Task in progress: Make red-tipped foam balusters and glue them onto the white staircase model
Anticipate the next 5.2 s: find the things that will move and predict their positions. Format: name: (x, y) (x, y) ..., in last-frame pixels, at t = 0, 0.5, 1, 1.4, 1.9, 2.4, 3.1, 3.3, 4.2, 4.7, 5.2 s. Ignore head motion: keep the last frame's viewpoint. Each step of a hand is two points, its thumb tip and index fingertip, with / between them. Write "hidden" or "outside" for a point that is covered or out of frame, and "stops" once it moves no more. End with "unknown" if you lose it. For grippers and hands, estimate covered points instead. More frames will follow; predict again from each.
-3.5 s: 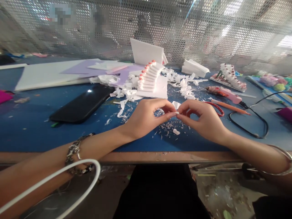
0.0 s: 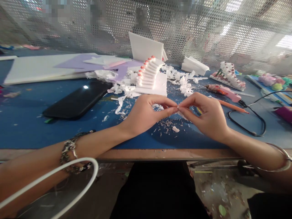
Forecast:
thin white foam strip: (179, 111) (177, 108) (179, 109) (181, 109) (179, 110) (202, 130) (193, 125) (189, 120) (193, 122) (200, 129) (198, 127)
left hand: (178, 110)/(179, 109) (177, 106)/(177, 109) (178, 109)/(179, 111) (179, 107)/(179, 107) (180, 109)/(178, 111) (179, 110)/(179, 114) (179, 108)/(181, 108) (179, 108)/(181, 110) (180, 107)/(183, 106) (179, 107)/(180, 111) (181, 110)/(181, 115)
right hand: (180, 109)/(180, 110) (181, 110)/(181, 111) (180, 110)/(184, 111) (182, 109)/(186, 109) (182, 112)/(176, 112) (185, 113)/(177, 116) (184, 108)/(184, 110) (184, 109)/(183, 109) (182, 107)/(184, 108) (185, 112)/(178, 110) (185, 112)/(181, 113)

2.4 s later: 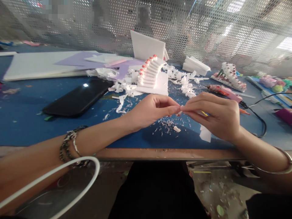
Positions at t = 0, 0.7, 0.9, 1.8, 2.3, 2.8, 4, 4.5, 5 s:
thin white foam strip: (204, 131) (196, 125) (192, 120) (196, 122) (203, 130) (200, 127) (189, 129) (196, 126) (194, 123)
left hand: (181, 109)/(181, 114) (182, 107)/(184, 108) (181, 108)/(184, 110) (183, 107)/(185, 106) (182, 107)/(182, 111) (183, 110)/(183, 115) (185, 109)/(182, 108) (185, 112)/(185, 112) (186, 117)/(188, 120)
right hand: (187, 113)/(180, 115) (187, 108)/(187, 109) (187, 109)/(186, 109) (185, 106)/(187, 107) (187, 112)/(181, 109) (188, 112)/(184, 113) (184, 112)/(186, 112) (184, 112)/(188, 110) (189, 117)/(186, 115)

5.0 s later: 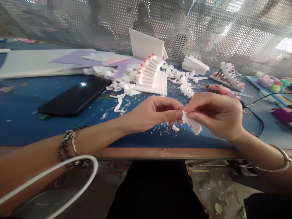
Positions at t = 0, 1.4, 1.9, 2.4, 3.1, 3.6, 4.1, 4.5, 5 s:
thin white foam strip: (192, 122) (184, 114) (194, 124) (196, 130) (200, 128) (195, 126) (192, 123) (190, 120) (188, 121)
left hand: (184, 116)/(186, 119) (181, 111)/(182, 114) (180, 109)/(183, 111) (181, 111)/(182, 112) (182, 111)/(180, 114) (182, 111)/(182, 111) (179, 108)/(184, 112) (180, 108)/(185, 110) (182, 110)/(182, 110)
right hand: (187, 116)/(184, 113) (187, 114)/(179, 114) (189, 111)/(181, 112) (186, 112)/(181, 112) (190, 120)/(179, 118) (187, 111)/(182, 111) (182, 109)/(185, 109) stops

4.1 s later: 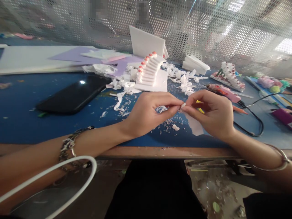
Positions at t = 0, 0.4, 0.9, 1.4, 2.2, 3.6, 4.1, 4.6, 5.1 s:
left hand: (180, 107)/(185, 111) (182, 106)/(186, 109) (184, 109)/(183, 109) (184, 106)/(182, 99) (184, 106)/(185, 108) (184, 110)/(186, 108) (182, 111)/(184, 116) (182, 110)/(185, 108) (183, 110)/(182, 111)
right hand: (183, 108)/(186, 109) (185, 107)/(186, 107) (184, 108)/(184, 108) (186, 105)/(186, 105) (184, 109)/(189, 107) (187, 107)/(187, 109) (184, 115)/(187, 111) (183, 110)/(187, 110) (184, 117)/(188, 106)

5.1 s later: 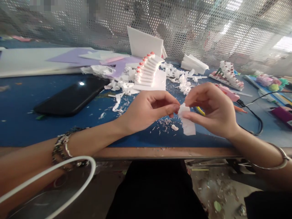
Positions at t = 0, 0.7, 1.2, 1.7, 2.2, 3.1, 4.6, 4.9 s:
thin white foam strip: (187, 120) (191, 123) (187, 117) (191, 119) (188, 115) (187, 116) (189, 114) (188, 114)
left hand: (181, 110)/(180, 111) (182, 110)/(177, 108) (183, 108)/(177, 112) (182, 106)/(179, 107) (180, 107)/(181, 105) (182, 115)/(184, 114) (181, 108)/(188, 106) (180, 106)/(186, 104)
right hand: (182, 117)/(186, 106) (184, 115)/(186, 104) (187, 115)/(179, 113) (183, 109)/(184, 99) (183, 110)/(184, 107) (181, 117)/(186, 111) (183, 108)/(186, 108) (183, 108)/(185, 107)

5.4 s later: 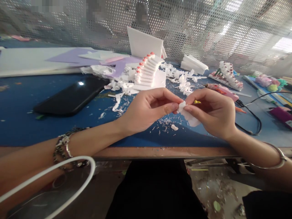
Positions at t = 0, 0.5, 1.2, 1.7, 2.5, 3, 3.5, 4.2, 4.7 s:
thin white foam strip: (188, 115) (188, 116) (180, 108) (183, 111) (186, 113) (184, 114) (185, 110) (180, 110) (183, 111)
left hand: (180, 107)/(183, 104) (180, 109)/(188, 108) (180, 107)/(180, 109) (180, 108)/(182, 109) (181, 107)/(184, 105) (180, 107)/(183, 105) (180, 111)/(192, 108) (181, 109)/(176, 108) (181, 109)/(178, 108)
right hand: (182, 110)/(185, 108) (181, 111)/(187, 109) (184, 114)/(178, 114) (184, 111)/(184, 111) (183, 111)/(186, 109) (183, 110)/(185, 110) (181, 114)/(190, 111) (183, 113)/(178, 112) (183, 114)/(179, 110)

